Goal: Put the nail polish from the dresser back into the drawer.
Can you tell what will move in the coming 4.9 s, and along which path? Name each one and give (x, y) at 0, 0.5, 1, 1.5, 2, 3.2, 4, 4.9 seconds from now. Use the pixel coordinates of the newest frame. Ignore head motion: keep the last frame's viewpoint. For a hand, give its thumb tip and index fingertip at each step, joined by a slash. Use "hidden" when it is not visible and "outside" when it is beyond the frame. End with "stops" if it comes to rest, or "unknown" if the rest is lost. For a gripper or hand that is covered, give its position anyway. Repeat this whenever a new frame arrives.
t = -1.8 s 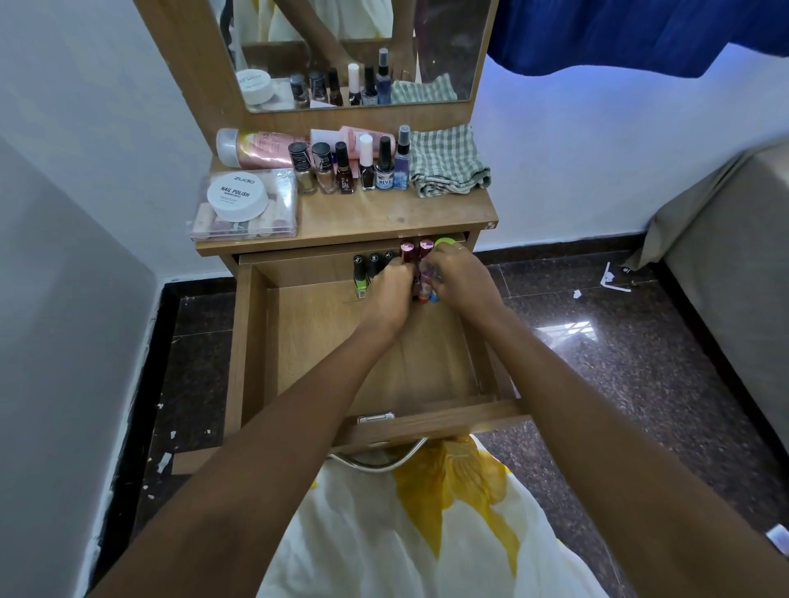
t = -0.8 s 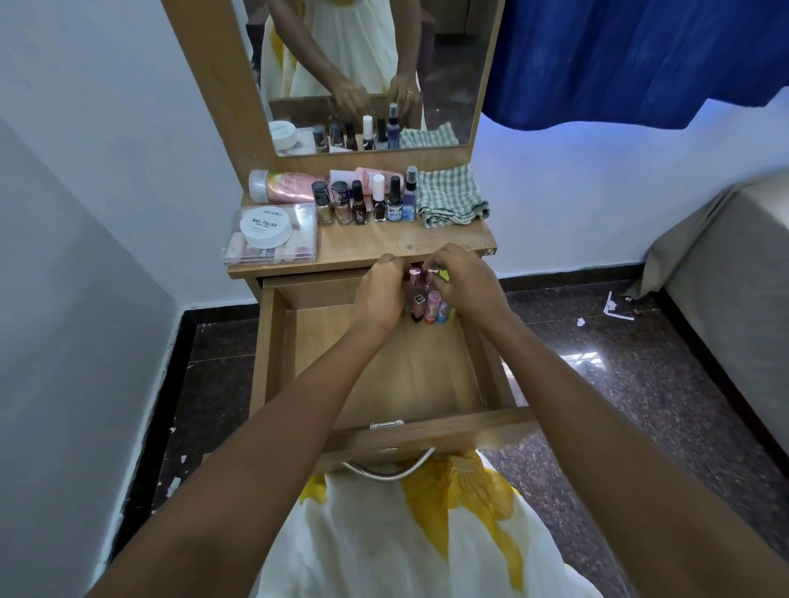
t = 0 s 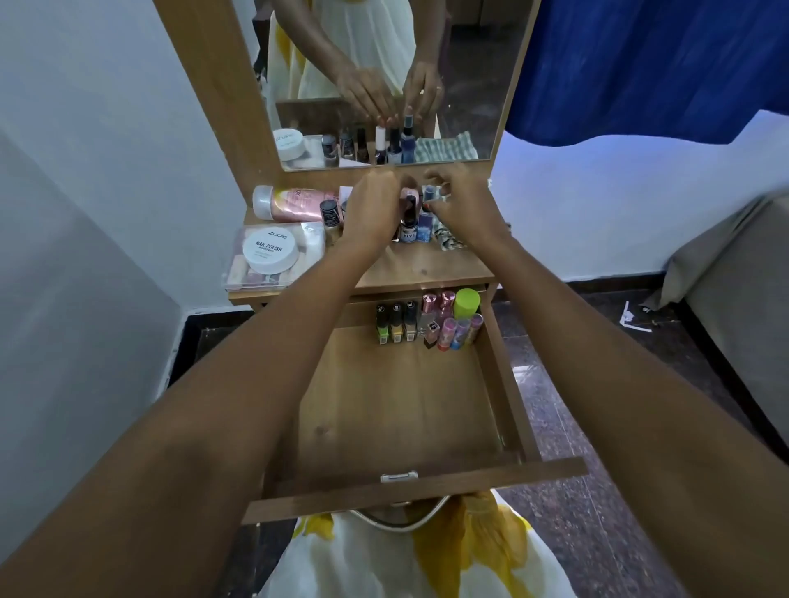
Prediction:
light blue nail polish with black cap: (408, 223) (410, 225) (416, 253) (398, 322) (400, 337) (403, 341) stops
tall blue nail polish bottle: (425, 218) (426, 222) (435, 253) (417, 322) (415, 334) stops
left hand: (400, 193)/(411, 177) (409, 200)/(414, 192) (414, 224)/(425, 215) (396, 306)/(401, 295) (387, 332)/(401, 321) (389, 328)/(403, 316) (353, 212)/(364, 193) (363, 207)/(375, 198)
right hand: (430, 200)/(427, 172) (432, 204)/(423, 192) (437, 236)/(431, 214) (422, 307)/(413, 296) (423, 317)/(414, 309) (431, 316)/(419, 305) (408, 213)/(400, 197) (406, 214)/(393, 201)

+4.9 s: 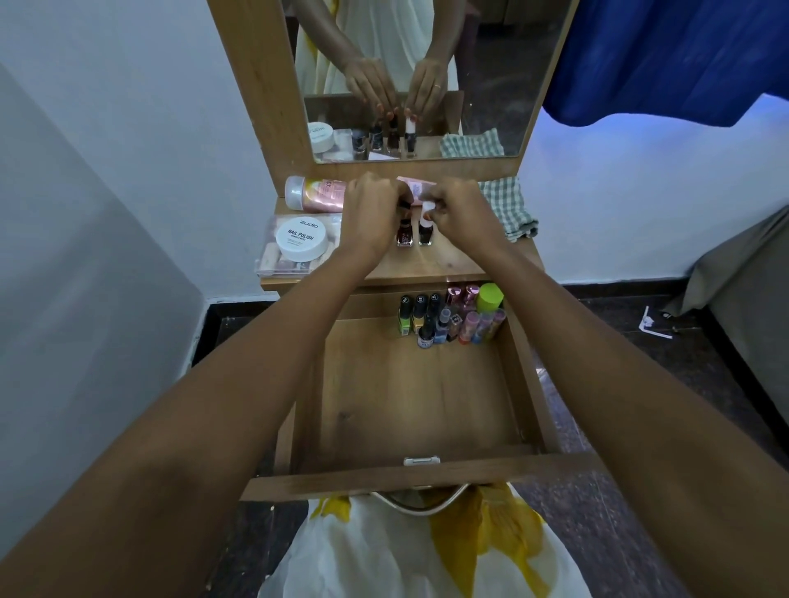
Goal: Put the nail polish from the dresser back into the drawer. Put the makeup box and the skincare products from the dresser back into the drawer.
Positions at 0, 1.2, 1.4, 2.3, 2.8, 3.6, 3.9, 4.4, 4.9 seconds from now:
dark red nail polish with black cap: (404, 229) (397, 331) (397, 335) stops
dark nail polish with white cap: (427, 226) (412, 326) (412, 328) (410, 332) stops
clear makeup box with round white tub: (301, 244) (301, 244) (301, 244) (301, 244) (301, 244) (309, 244) (308, 245) (305, 267) (321, 326)
left hand: (394, 199)/(405, 190) (385, 324)/(402, 319) (385, 327)/(399, 323) (383, 329)/(395, 319) (378, 306)/(391, 296) (282, 230)/(261, 223) (291, 226)/(265, 229) (288, 252)/(278, 272) (306, 319)/(294, 329)
right hand: (435, 207)/(423, 194) (419, 319)/(407, 308) (420, 323)/(408, 309) (419, 323)/(409, 304) (418, 303)/(410, 294) (335, 239)/(350, 239) (338, 247)/(341, 245) (334, 275)/(342, 262) (360, 338)/(366, 323)

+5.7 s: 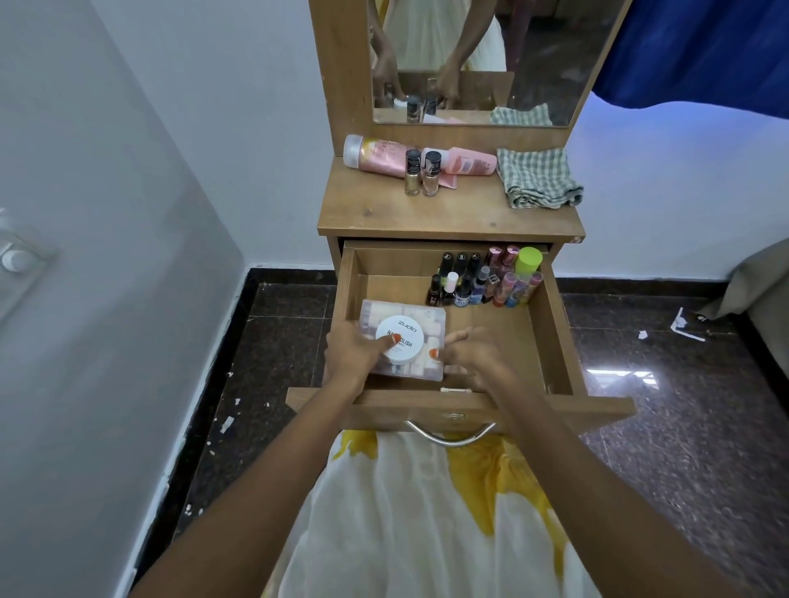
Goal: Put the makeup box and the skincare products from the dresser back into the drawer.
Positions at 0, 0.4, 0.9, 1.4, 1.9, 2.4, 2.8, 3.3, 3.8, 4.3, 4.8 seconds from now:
dark red nail polish with black cap: (434, 291) (434, 291) (434, 291) (434, 291) (434, 291) (434, 291) (434, 291) (435, 287) (433, 289) (436, 282) (442, 310)
left hand: (395, 334)/(374, 329) (395, 338)/(370, 334) (389, 339)/(366, 332) (368, 365)/(363, 317) (362, 349)/(358, 330) (363, 333)/(360, 316) (363, 335)/(359, 322) (367, 334)/(362, 321) (369, 336)/(367, 313) (370, 341)/(363, 323) (371, 339)/(363, 320)
right hand: (431, 354)/(445, 342) (427, 355)/(439, 346) (429, 354)/(436, 349) (432, 371)/(434, 343) (421, 372)/(426, 335) (419, 361)/(425, 332) (421, 364)/(426, 338) (441, 270)/(433, 262) (442, 272)/(435, 273) (445, 266)/(437, 268) (449, 297)/(438, 294)

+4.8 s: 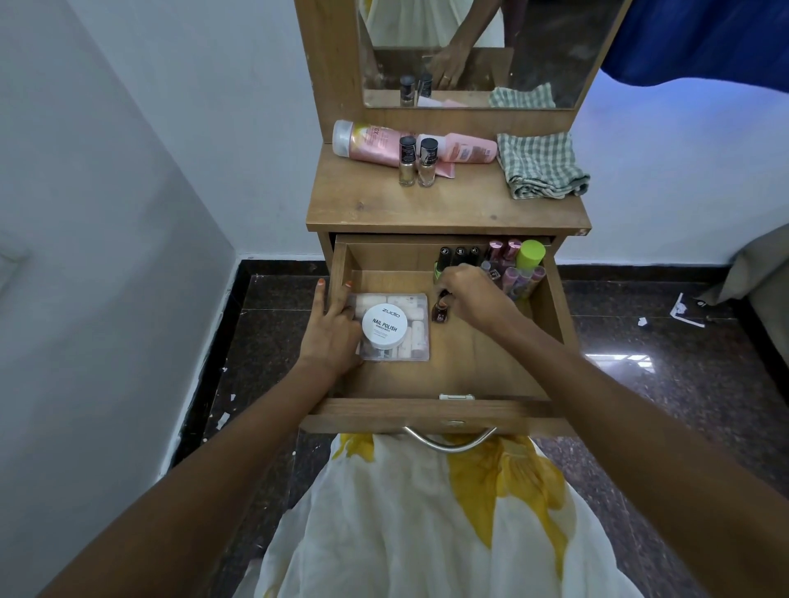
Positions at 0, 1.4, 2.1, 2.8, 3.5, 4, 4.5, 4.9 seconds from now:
clear makeup box with round white tub: (391, 327) (391, 308) (391, 295) stops
left hand: (366, 340)/(357, 319) (364, 320)/(362, 295) (362, 309)/(362, 280) (376, 308)/(384, 292) (418, 296)/(425, 293) (429, 298)/(435, 291) stops
right hand: (447, 295)/(436, 291) (440, 327)/(429, 325) (440, 317)/(423, 318) (443, 300)/(436, 276) (440, 282)/(432, 276) (469, 273)/(453, 267) (458, 272)/(448, 262) (460, 276)/(448, 265)

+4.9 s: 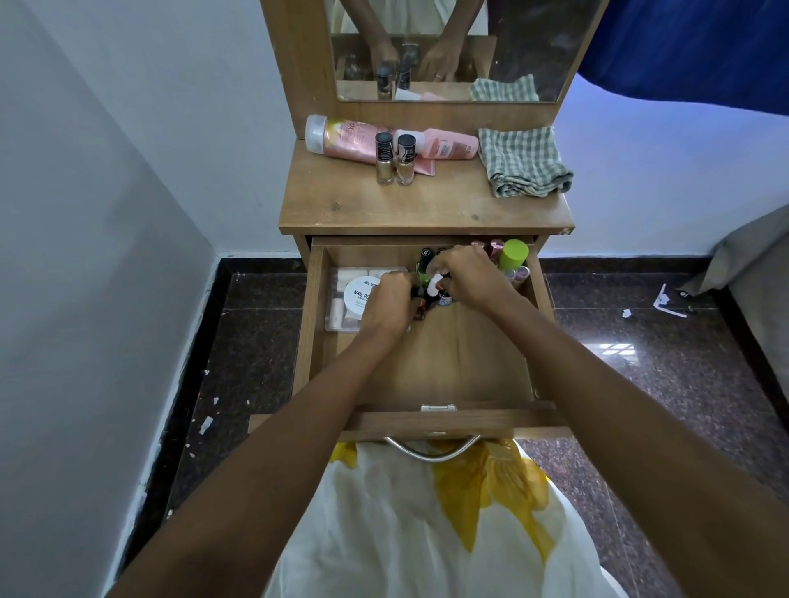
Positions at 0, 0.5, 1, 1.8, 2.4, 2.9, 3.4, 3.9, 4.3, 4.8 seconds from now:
dark red nail polish with black cap: (419, 306) (420, 292) (420, 290) (419, 289) (418, 289) (418, 289) (418, 289) (418, 289) hidden hidden
gold nail polish with black cap: (385, 159) (385, 159) (385, 159) (385, 159) (385, 159) (385, 154) (388, 160) (409, 207) (417, 274) (418, 297)
rose gold nail polish with black cap: (406, 159) (406, 159) (406, 159) (406, 159) (406, 159) (406, 159) (408, 163) (430, 204) (438, 273) (440, 301)
left hand: (411, 298)/(418, 292) (410, 291)/(416, 292) (403, 288)/(416, 280) (421, 275)/(427, 264) (410, 220)/(417, 212) (378, 150)/(390, 122) (390, 148)/(393, 131) (417, 191)/(408, 172) (424, 269)/(422, 255) (417, 295)/(423, 282)
right hand: (442, 278)/(429, 266) (442, 279)/(429, 265) (441, 276)/(431, 261) (461, 269)/(445, 260) (454, 211)/(444, 211) (419, 156)/(419, 132) (413, 152)/(408, 140) (435, 191)/(431, 172) (444, 264)/(439, 245) (445, 302)/(441, 283)

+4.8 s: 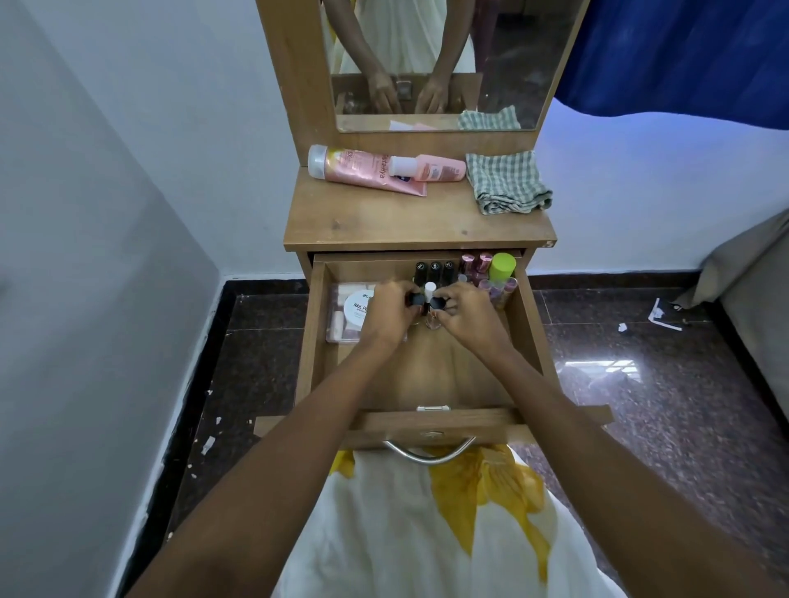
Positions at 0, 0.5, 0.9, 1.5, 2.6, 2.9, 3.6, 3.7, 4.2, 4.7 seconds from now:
pink Vaseline lotion tube: (362, 169) (362, 169) (362, 169) (362, 169) (364, 163) (365, 164) (365, 170) (365, 173) (407, 261) (431, 365)
small pink bottle with white cap: (429, 168) (429, 168) (429, 168) (429, 168) (425, 165) (423, 163) (422, 161) (425, 160) (465, 232) (480, 304)
left hand: (413, 305)/(418, 294) (406, 313)/(414, 296) (412, 313)/(416, 295) (401, 298)/(409, 283) (358, 180)/(350, 147) (351, 182)/(343, 145) (350, 191)/(336, 158) (349, 198)/(335, 160) (376, 291)/(368, 245) (395, 380)/(397, 333)
right hand: (439, 311)/(435, 294) (436, 313)/(433, 293) (433, 312)/(433, 297) (443, 300)/(442, 291) (437, 186)/(432, 158) (437, 176)/(430, 152) (431, 181)/(434, 146) (434, 183)/(436, 146) (472, 257)/(472, 215) (488, 326)/(484, 285)

